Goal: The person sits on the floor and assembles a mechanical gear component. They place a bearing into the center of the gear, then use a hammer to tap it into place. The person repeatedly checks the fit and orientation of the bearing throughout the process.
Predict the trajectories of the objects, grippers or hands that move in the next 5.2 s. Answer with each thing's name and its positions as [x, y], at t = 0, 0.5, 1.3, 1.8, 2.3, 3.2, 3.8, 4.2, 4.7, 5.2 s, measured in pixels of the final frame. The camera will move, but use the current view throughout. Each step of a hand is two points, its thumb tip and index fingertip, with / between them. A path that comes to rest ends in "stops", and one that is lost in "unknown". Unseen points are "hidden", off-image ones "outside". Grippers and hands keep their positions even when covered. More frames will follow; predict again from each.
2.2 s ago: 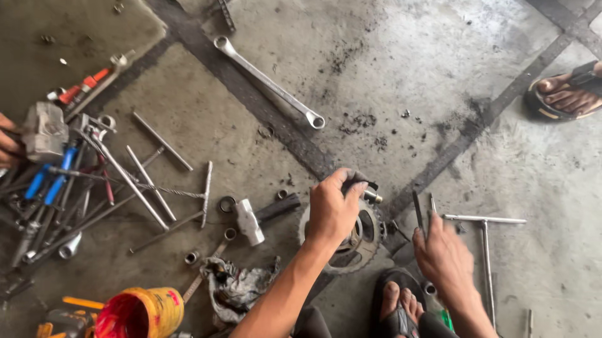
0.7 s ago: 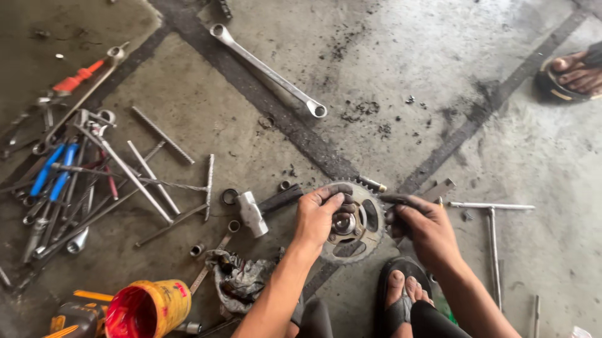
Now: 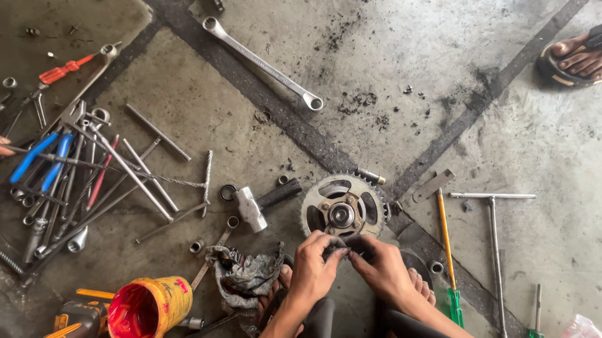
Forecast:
small dark shim strip: [342, 244] [377, 229] [367, 223] [356, 222] [359, 222] [358, 224] [351, 223] [354, 224] hidden hidden
left hand: [344, 251]/[341, 243] [342, 228]/[347, 199] [348, 227]/[335, 199] [345, 226]/[341, 202] [341, 229]/[341, 203] [345, 231]/[335, 209] [336, 215]/[338, 205] [341, 224]/[347, 199] [343, 227]/[349, 196] [317, 203]/[327, 195]
right hand: [352, 254]/[351, 242] [373, 232]/[375, 232] [360, 223]/[363, 215] [355, 231]/[353, 220] [359, 227]/[357, 218] [360, 223]/[359, 218] [354, 231]/[351, 223] [355, 228]/[354, 221] [363, 222]/[365, 209] [338, 226]/[347, 197]

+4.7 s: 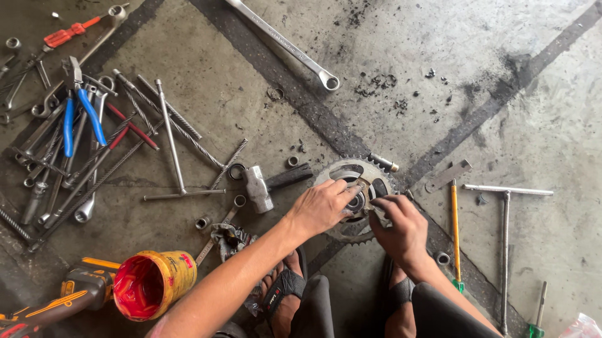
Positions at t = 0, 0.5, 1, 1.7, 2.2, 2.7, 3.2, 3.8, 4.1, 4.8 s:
round steel ball bearing: [355, 201] [352, 199] [353, 202] [354, 202] [354, 201] [355, 200] [354, 200] [352, 200] [352, 201] [371, 192]
left hand: [350, 215]/[359, 185] [326, 189]/[336, 182] [344, 187]/[345, 177] [346, 189]/[343, 173] [347, 184]/[347, 175] [345, 181]/[348, 170] [346, 204]/[341, 181] [287, 226]/[263, 206] [323, 202]/[319, 187] [339, 185]/[339, 175]
right hand: [371, 212]/[375, 199] [346, 214]/[357, 186] [345, 214]/[359, 186] [346, 213]/[358, 188] [345, 213]/[357, 187] [344, 211]/[355, 191] [346, 211]/[353, 190] [343, 210]/[354, 191] [343, 210]/[356, 187] [365, 201]/[375, 182]

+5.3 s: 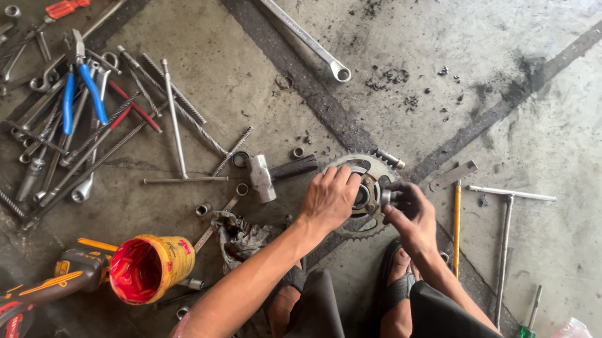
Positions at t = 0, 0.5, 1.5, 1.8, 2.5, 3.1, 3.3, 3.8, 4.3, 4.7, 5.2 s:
toothed metal sprocket with hub: [360, 195] [360, 195] [360, 195] [356, 195] [358, 195] [360, 192] [362, 195] [362, 197] [326, 205] [306, 211] [324, 209]
round steel ball bearing: [387, 197] [360, 202] [358, 197] [356, 195] [363, 194] [338, 182] [335, 192] [325, 218] [303, 217] [296, 216] [266, 213]
small dark shim strip: hidden hidden hidden hidden hidden [385, 216] [390, 216] [411, 204] hidden hidden hidden
left hand: [348, 181]/[348, 186] [352, 188]/[346, 181] [351, 188]/[348, 179] [352, 203]/[353, 180] [355, 213]/[356, 190] [341, 194]/[331, 172] [334, 209]/[338, 187] [312, 225]/[333, 209] [285, 228]/[311, 203] [282, 228]/[305, 203] [277, 227]/[271, 205]
right hand: [387, 209]/[391, 189] [354, 212]/[366, 187] [348, 208]/[359, 185] [350, 203]/[364, 177] [407, 219]/[415, 196] [376, 225]/[375, 201] [379, 219]/[380, 199] [398, 208]/[407, 189] [355, 233]/[355, 212] [344, 239]/[350, 216] [369, 214]/[365, 187]

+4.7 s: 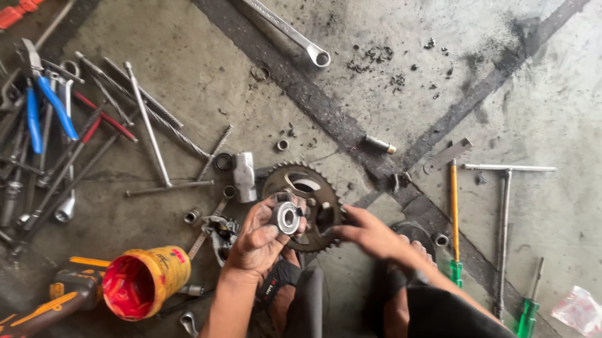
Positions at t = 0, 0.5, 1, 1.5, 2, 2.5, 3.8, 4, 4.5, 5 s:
toothed metal sprocket with hub: [301, 207] [317, 206] [317, 206] [351, 198] [352, 197] [354, 198] [352, 196] stops
round steel ball bearing: [288, 218] [259, 213] [273, 210] [319, 196] [346, 193] [356, 197] hidden hidden hidden [358, 200]
small dark shim strip: hidden hidden [408, 185] [369, 198] [359, 203] [357, 213] hidden hidden hidden hidden
left hand: [273, 232]/[297, 202] [271, 226]/[264, 204] [287, 216]/[280, 205] [326, 206]/[312, 185] [344, 209]/[343, 174] [340, 215]/[348, 184] [340, 197]/[351, 184] [341, 198]/[350, 185] [343, 199]/[350, 191] [340, 193]/[361, 176]
right hand: [342, 230]/[347, 206] [366, 204]/[360, 177] [402, 189]/[404, 182] [367, 206]/[367, 195] [353, 214]/[356, 207] [351, 216]/[355, 211] [356, 215]/[356, 206] [355, 213]/[355, 207] [354, 212]/[358, 204] [355, 213]/[366, 188]

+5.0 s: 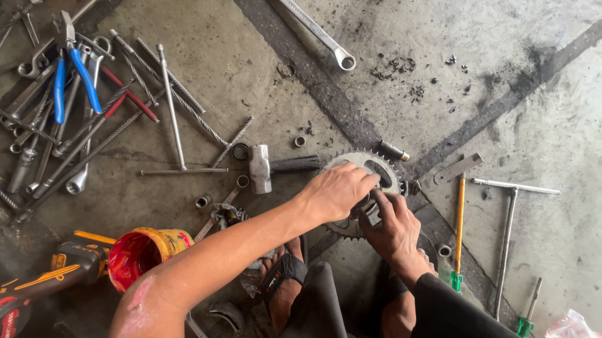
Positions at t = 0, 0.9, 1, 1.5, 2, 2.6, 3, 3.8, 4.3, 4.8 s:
round steel ball bearing: [367, 201] [372, 199] [372, 200] [365, 208] [353, 211] [340, 214] [353, 208] [360, 206] [365, 190] [361, 192]
left hand: [350, 193]/[372, 177] [359, 182]/[362, 183] [359, 181]/[362, 182] [361, 180]/[367, 181] [363, 170]/[377, 160] [355, 180]/[351, 174] [351, 183]/[352, 179] [365, 183]/[367, 181] [355, 174]/[358, 166] [278, 178]/[252, 167]
right hand: [363, 213]/[375, 189] [350, 212]/[375, 188] [349, 212]/[376, 189] [351, 207]/[377, 192] [352, 202]/[376, 181] [345, 206]/[370, 186] stops

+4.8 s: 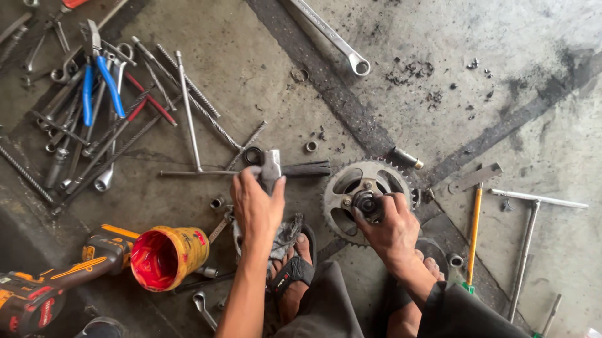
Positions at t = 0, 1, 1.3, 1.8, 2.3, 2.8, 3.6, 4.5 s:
round steel ball bearing: [368, 203] [335, 214] stops
short sledge hammer with black handle: [277, 170] [277, 170] [277, 170] [277, 170] [308, 168] [490, 229] [405, 217] [385, 205]
left hand: [287, 180]/[261, 168] [262, 190]/[253, 174] [262, 189]/[252, 173] [265, 199]/[243, 159] [290, 168]/[296, 147] [359, 198]/[311, 148] [343, 190]/[335, 169] [343, 188]/[335, 167]
right hand: [354, 209]/[377, 199] [413, 215]/[420, 200] [388, 242]/[379, 207] outside/[307, 332] [353, 203]/[344, 156] [452, 256]/[455, 236] [395, 242]/[402, 224] [383, 229]/[393, 212]

